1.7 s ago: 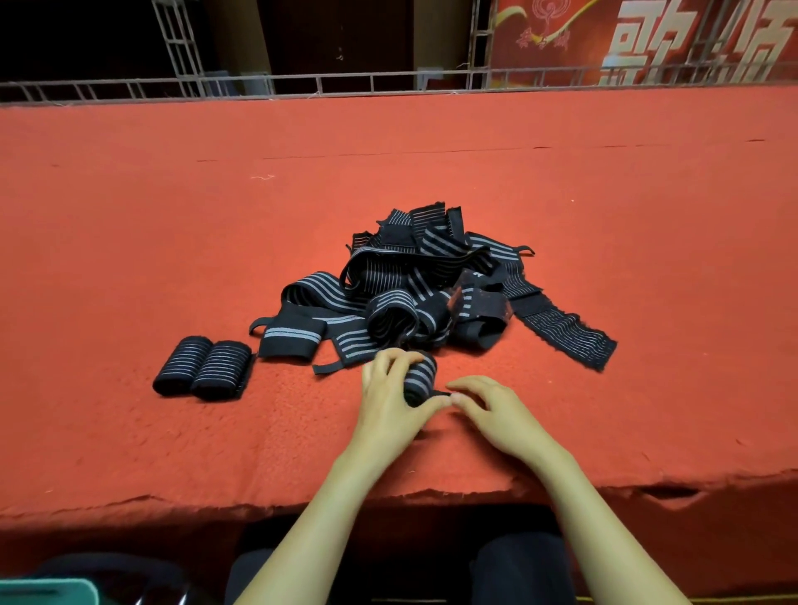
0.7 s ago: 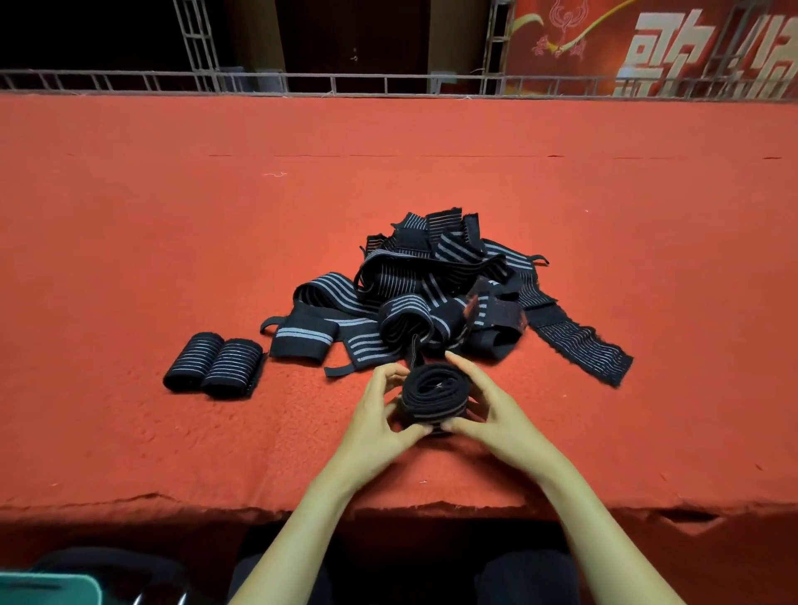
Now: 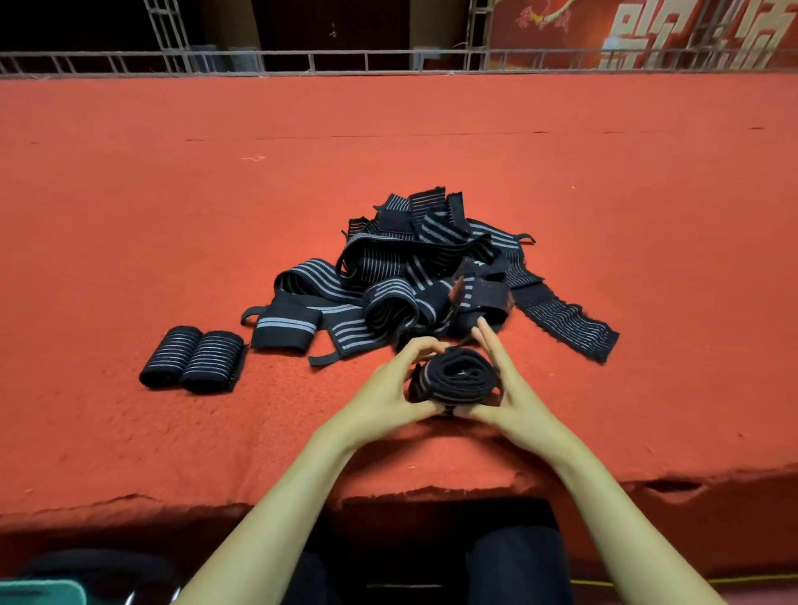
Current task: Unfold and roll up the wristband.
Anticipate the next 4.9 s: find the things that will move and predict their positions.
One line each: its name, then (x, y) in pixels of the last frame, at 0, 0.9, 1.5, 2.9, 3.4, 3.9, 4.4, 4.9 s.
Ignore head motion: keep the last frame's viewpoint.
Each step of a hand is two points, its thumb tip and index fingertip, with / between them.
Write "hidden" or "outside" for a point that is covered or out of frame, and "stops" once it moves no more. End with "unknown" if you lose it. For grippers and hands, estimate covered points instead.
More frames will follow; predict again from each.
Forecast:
black wristband with wide grey stripes: (455, 379) (606, 305) (606, 298) (619, 297) stops
black wristband with thin white stripes: (564, 321) (564, 321) (564, 321) (564, 321) (564, 321) (563, 305) (567, 304) (512, 333)
left hand: (445, 405)/(446, 350) (579, 308)/(580, 319) (575, 338)/(559, 348) (519, 369)/(522, 359) (577, 368)/(569, 351) (588, 333)/(582, 336) (535, 311)/(542, 310) (459, 323)/(469, 324)
right hand: (451, 415)/(471, 325) (611, 292)/(608, 295) (612, 278)/(618, 292) (551, 355)/(553, 342) (626, 354)/(617, 340) (620, 353)/(615, 345) (577, 350)/(585, 322) (535, 364)/(550, 366)

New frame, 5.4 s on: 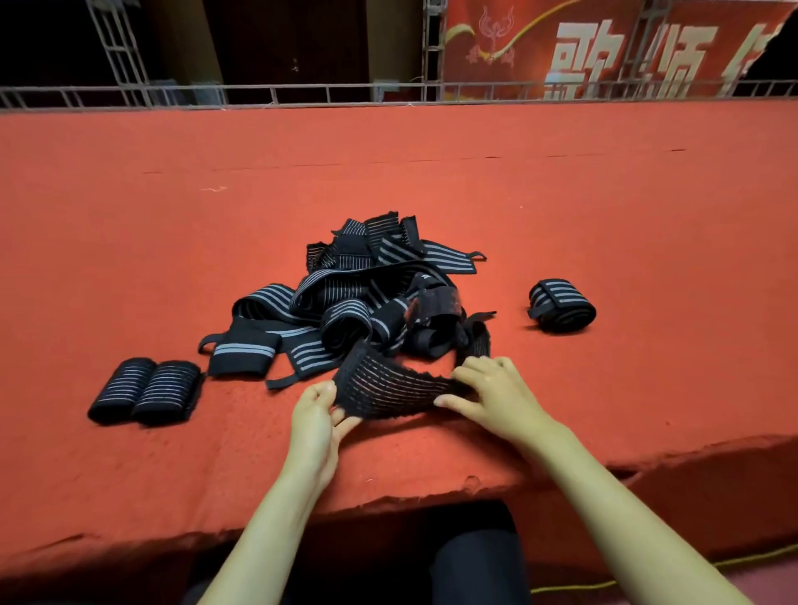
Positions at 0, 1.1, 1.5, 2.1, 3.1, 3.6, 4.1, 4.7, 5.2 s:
black wristband with thin white stripes: (399, 387) (390, 403) (398, 412) (399, 413) (408, 408) stops
black wristband with thin white stripes and a velcro patch: (382, 227) (382, 227) (382, 227) (382, 227) (404, 231) (420, 219) (447, 210) (408, 260) (419, 270)
left hand: (331, 384)/(346, 378) (234, 426)/(237, 399) (236, 446)/(258, 422) (369, 399)/(369, 397) (401, 240)/(393, 231) (390, 254)/(379, 245) (421, 229)/(419, 205) (402, 264)/(393, 263) (415, 258)/(419, 260)
right hand: (439, 395)/(452, 388) (488, 360)/(489, 349) (504, 379)/(496, 370) (420, 395)/(413, 389) (408, 229)/(409, 227) (444, 196)/(441, 196) (464, 189)/(461, 189) (398, 234)/(414, 237) (417, 259)/(414, 250)

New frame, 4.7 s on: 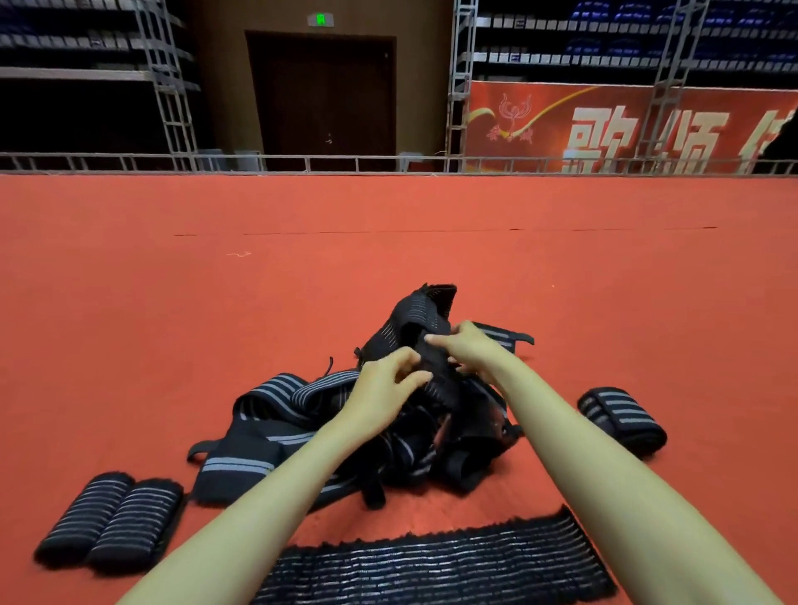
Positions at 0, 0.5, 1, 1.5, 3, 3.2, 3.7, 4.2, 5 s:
black wristband with thin white stripes and a velcro patch: (435, 362) (447, 372) (444, 358) (440, 352) (325, 331) (343, 316) (375, 450) (382, 527) (402, 579)
left hand: (429, 373)/(418, 371) (444, 364)/(449, 366) (447, 335)/(440, 318) (443, 340)/(427, 323) (259, 294)/(255, 276) (211, 326)/(225, 300) (259, 470)/(275, 456) (234, 506)/(210, 483) (211, 583)/(219, 548)
right hand: (424, 332)/(442, 333) (445, 360)/(442, 347) (456, 366)/(452, 361) (446, 371)/(447, 369) (338, 330)/(334, 328) (385, 323)/(370, 321) (438, 435)/(433, 425) (508, 531)/(502, 516) (549, 513)/(557, 493)

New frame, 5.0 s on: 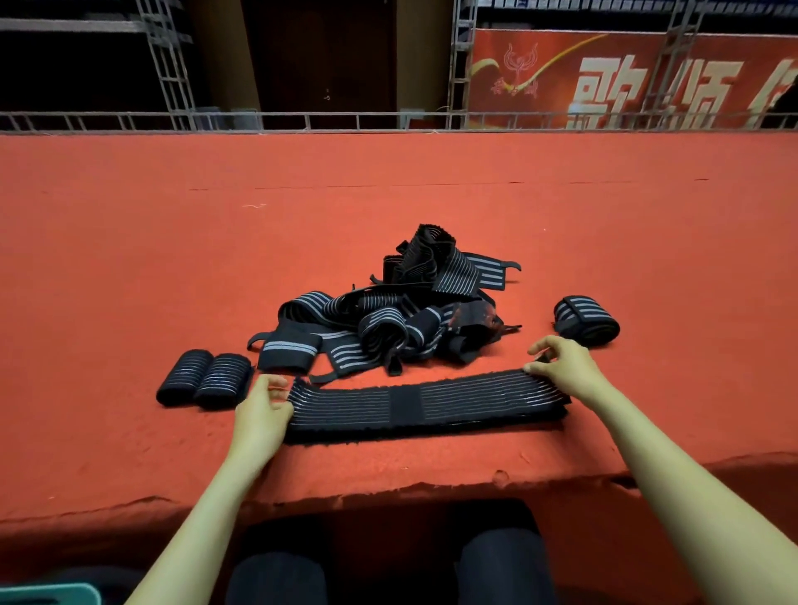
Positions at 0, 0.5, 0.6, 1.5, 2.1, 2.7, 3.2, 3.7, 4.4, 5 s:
black wristband with thin white stripes and a velcro patch: (418, 403) (417, 407) (416, 409) (428, 405) (429, 406) (433, 406) (436, 406) (440, 402) (459, 401) (436, 407)
left hand: (286, 406)/(289, 386) (290, 413)/(290, 392) (290, 414)/(291, 393) (292, 417)/(295, 400) (291, 422)/(299, 403) (305, 413)/(293, 405) (322, 416)/(324, 415) (327, 421)/(319, 404) (355, 425)/(348, 403) (324, 424)/(314, 413)
right hand: (523, 370)/(529, 358) (520, 380)/(523, 372) (525, 378)/(524, 372) (336, 446)/(337, 406) (337, 436)/(325, 410) (335, 433)/(327, 408) (336, 434)/(331, 405) (389, 430)/(383, 397) (386, 432)/(384, 393) (357, 447)/(360, 425)

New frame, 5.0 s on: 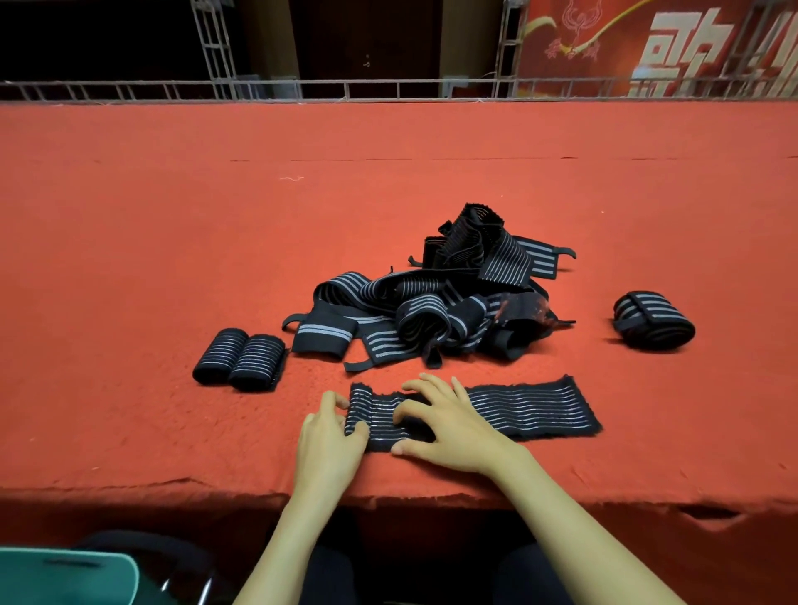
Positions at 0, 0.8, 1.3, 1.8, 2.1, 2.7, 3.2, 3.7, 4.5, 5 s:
black wristband with thin white stripes and a velcro patch: (480, 409) (427, 421) (427, 422) (436, 425) (434, 422) (396, 420) (413, 424) (425, 425) (381, 424) (406, 418)
left hand: (359, 417)/(349, 406) (373, 432)/(380, 413) (390, 427)/(392, 405) (414, 410)/(427, 404) (414, 425)/(403, 400) (370, 416)/(349, 396) (377, 422)/(374, 404) (390, 422)/(404, 407) (352, 417)/(336, 396) (408, 419)/(392, 397)
right hand: (393, 445)/(396, 421) (425, 447)/(423, 412) (424, 448)/(425, 414) (426, 447)/(429, 413) (435, 446)/(430, 402) (414, 450)/(417, 416) (456, 455)/(457, 420) (456, 454)/(459, 422) (439, 449)/(432, 407) (431, 443)/(433, 408)

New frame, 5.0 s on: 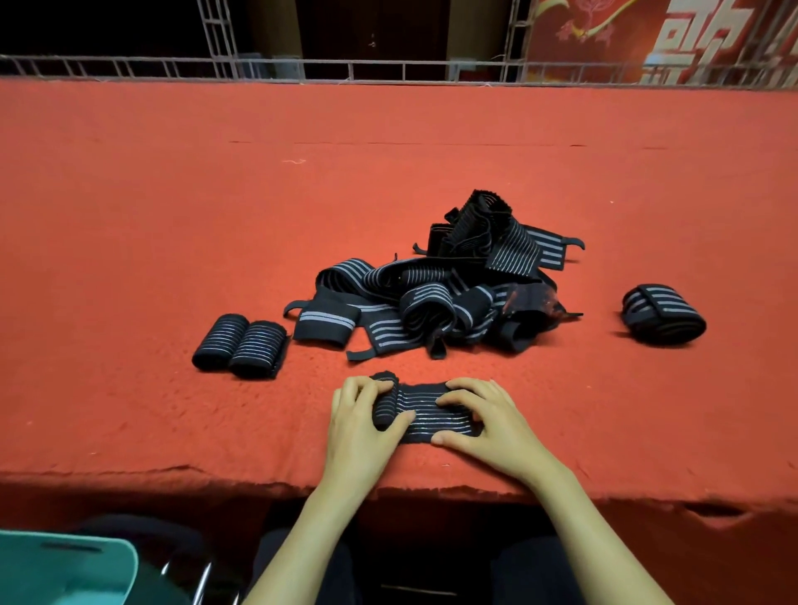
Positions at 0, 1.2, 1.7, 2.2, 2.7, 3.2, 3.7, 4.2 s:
black wristband with thin white stripes and a velcro patch: (409, 409) (417, 403) (446, 392) (453, 394) (463, 380) (455, 379) (417, 380) (245, 388)
left hand: (410, 411)/(394, 388) (407, 406)/(379, 382) (444, 402)/(431, 378) (438, 397)/(455, 385) (473, 404)/(439, 354) (443, 397)/(452, 357) (413, 391)/(401, 352) (239, 383)/(231, 365)
right hand: (433, 436)/(435, 399) (463, 388)/(470, 377) (465, 392)/(473, 380) (464, 386)/(473, 376) (467, 388)/(475, 352) (459, 402)/(461, 345) (428, 395)/(430, 362) (256, 387)/(274, 377)

